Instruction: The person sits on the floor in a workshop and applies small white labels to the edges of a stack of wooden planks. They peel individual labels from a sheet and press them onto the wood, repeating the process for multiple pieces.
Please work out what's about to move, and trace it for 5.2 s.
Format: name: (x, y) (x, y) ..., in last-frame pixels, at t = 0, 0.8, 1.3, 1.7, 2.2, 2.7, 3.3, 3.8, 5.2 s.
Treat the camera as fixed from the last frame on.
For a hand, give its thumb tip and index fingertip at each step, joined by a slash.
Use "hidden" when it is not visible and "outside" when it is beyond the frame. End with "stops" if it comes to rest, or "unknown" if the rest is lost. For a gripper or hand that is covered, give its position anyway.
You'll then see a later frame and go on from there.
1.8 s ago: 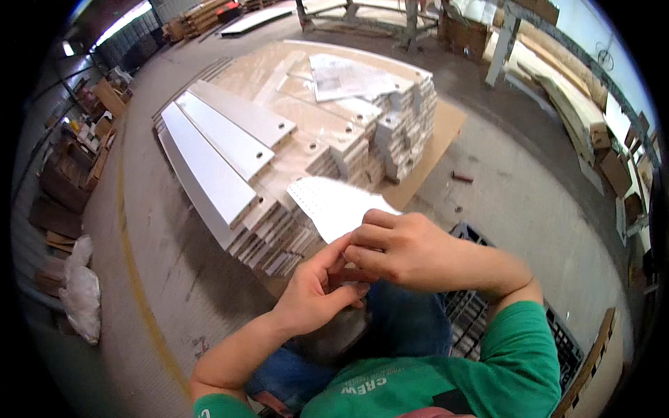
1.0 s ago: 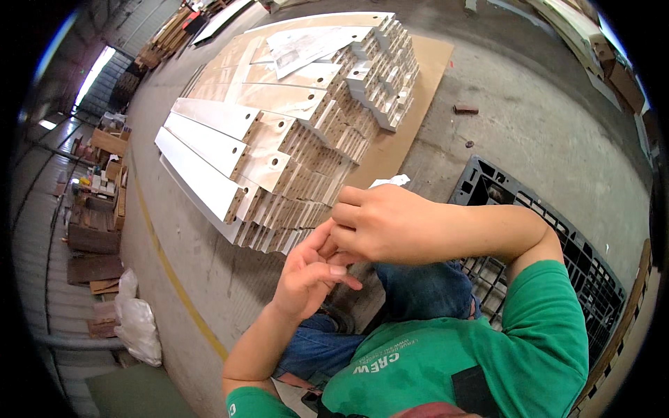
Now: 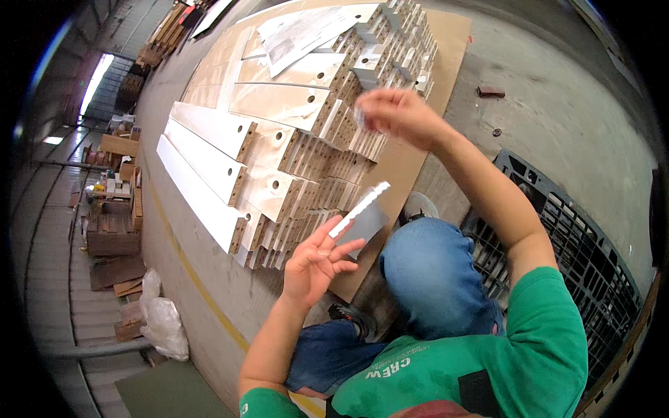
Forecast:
white sheet of small number labels: (361, 216) (358, 224) (358, 224) (359, 225) (359, 227) (357, 225) (341, 225) (316, 242) (353, 224)
left hand: (323, 254)/(341, 218) (326, 263)/(338, 230) (327, 262)/(339, 229) (328, 265)/(338, 230) (328, 265)/(338, 231) (330, 260)/(337, 228) (329, 248)/(328, 225) (326, 244)/(322, 221) (336, 249)/(335, 225)
right hand: (365, 117)/(358, 114) (344, 75)/(348, 68) (340, 69)/(351, 67) (344, 71)/(350, 69) (337, 77)/(340, 66) (342, 72)/(358, 68) (369, 214)/(351, 209) (326, 247)/(319, 240) (338, 79)/(340, 79)

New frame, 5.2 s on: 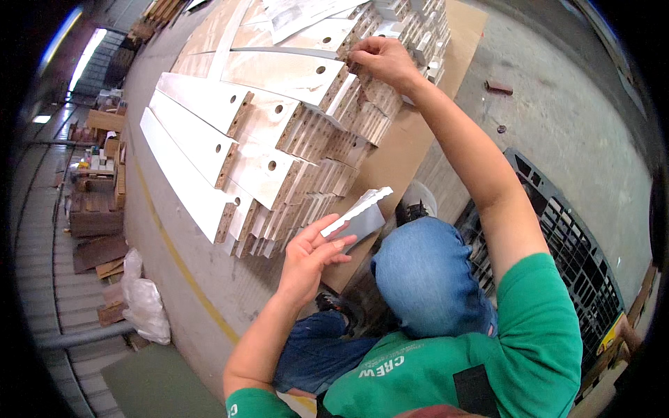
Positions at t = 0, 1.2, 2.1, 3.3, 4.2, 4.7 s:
white sheet of small number labels: (358, 215) (330, 225) (324, 240) (346, 218) (349, 222) (350, 224)
left hand: (339, 242)/(337, 215) (324, 236)/(324, 214) (328, 240)/(333, 219) (334, 239)/(336, 215) (339, 245)/(340, 221) (338, 248)/(340, 225)
right hand: (351, 55)/(353, 55) (352, 223)/(328, 207) (339, 235)/(318, 229) (351, 62)/(352, 60) (359, 63)/(364, 51) (359, 73)/(363, 63)

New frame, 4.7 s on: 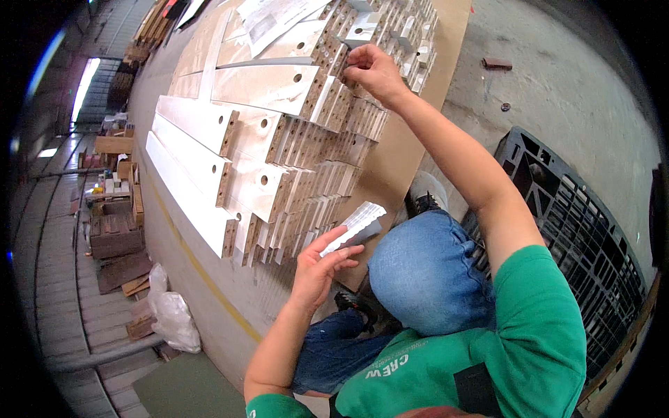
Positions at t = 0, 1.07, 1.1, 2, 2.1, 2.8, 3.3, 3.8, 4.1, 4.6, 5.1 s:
white sheet of small number labels: (354, 227) (361, 228) (361, 229) (336, 221) (331, 222) (327, 226) (313, 214) (295, 241) (291, 253) (291, 253) (324, 229)
left hand: (344, 251)/(345, 228) (351, 254)/(351, 230) (351, 254)/(351, 230) (328, 245)/(327, 221) (324, 246)/(323, 222) (317, 250)/(318, 227) (333, 262)/(318, 228) (287, 238)/(323, 232) (296, 236)/(327, 232) (287, 227)/(320, 227) (301, 224)/(334, 225)
right hand: (347, 71)/(350, 60) (349, 71)/(348, 67) (348, 71)/(344, 68) (383, 220)/(354, 178) (371, 142)/(357, 132) (378, 82)/(374, 83) (339, 188)/(327, 185) (329, 190)/(309, 187) (326, 245)/(319, 239) (323, 243)/(316, 235) (347, 110)/(339, 109)

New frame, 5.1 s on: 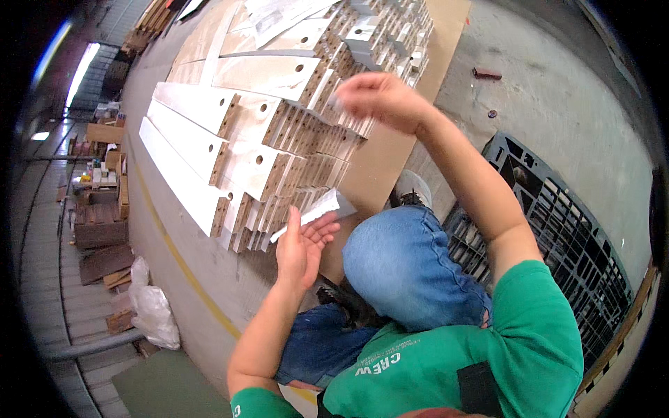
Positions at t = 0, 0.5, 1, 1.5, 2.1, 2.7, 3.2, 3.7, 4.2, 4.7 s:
white sheet of small number labels: (313, 213) (320, 221) (323, 218) (324, 217) (323, 218) (324, 219) (324, 220) (324, 221) (317, 238) (318, 230)
left hand: (291, 207)/(322, 211) (300, 215)/(327, 224) stops
right hand: (345, 100)/(337, 98) (344, 70)/(343, 71) (349, 72)/(352, 71) (342, 73)/(347, 69) (351, 74)/(358, 67) (347, 73)/(353, 68) (351, 79)/(352, 76) (349, 94)/(349, 109) (324, 95)/(330, 106) (335, 72)/(336, 84)

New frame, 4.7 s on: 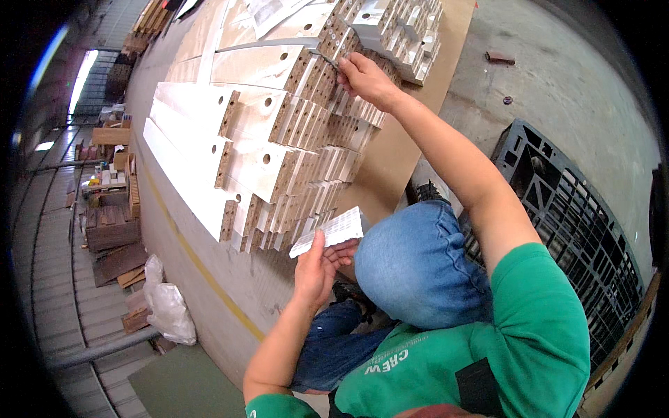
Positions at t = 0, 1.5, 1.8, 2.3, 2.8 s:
white sheet of small number labels: (330, 231) (336, 224) (339, 223) (340, 222) (334, 215)
left hand: (316, 231)/(344, 233) (323, 223)/(348, 225) (323, 222)/(350, 224) (326, 220)/(352, 223) (322, 211)/(346, 214)
right hand: (339, 62)/(341, 75) (355, 81)/(352, 59) (356, 82)/(342, 57) (361, 82)/(340, 55) (368, 142)/(368, 146)

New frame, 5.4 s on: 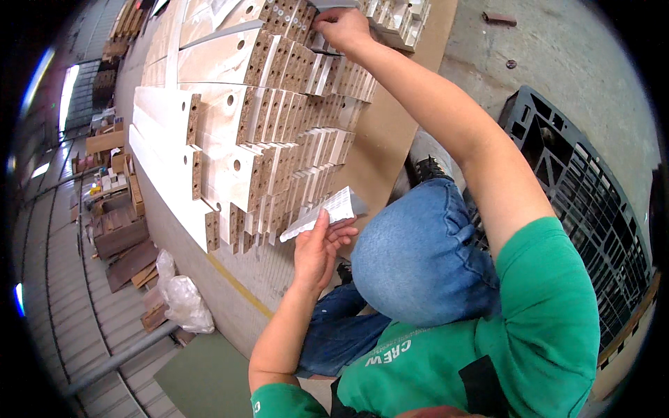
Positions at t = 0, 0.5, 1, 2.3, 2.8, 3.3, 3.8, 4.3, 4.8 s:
white sheet of small number labels: (324, 214) (319, 213) (304, 228) (317, 218) (320, 215) (317, 221) (250, 288) (223, 301) (209, 305)
left hand: (322, 212)/(343, 212) (322, 209)/(347, 209) (314, 214)/(337, 206) (326, 209)/(348, 211) (333, 210)/(353, 210) (334, 219)/(354, 216) (279, 296)/(273, 263) (216, 334)/(193, 288) (236, 324)/(214, 305)
right hand: (316, 25)/(317, 22) (334, 44)/(328, 36) (350, 215)/(338, 205) (341, 31)/(340, 28) (343, 29)/(346, 22) (355, 39)/(353, 27) (219, 267)/(230, 243) (247, 279)/(225, 276) (245, 309)/(213, 286)

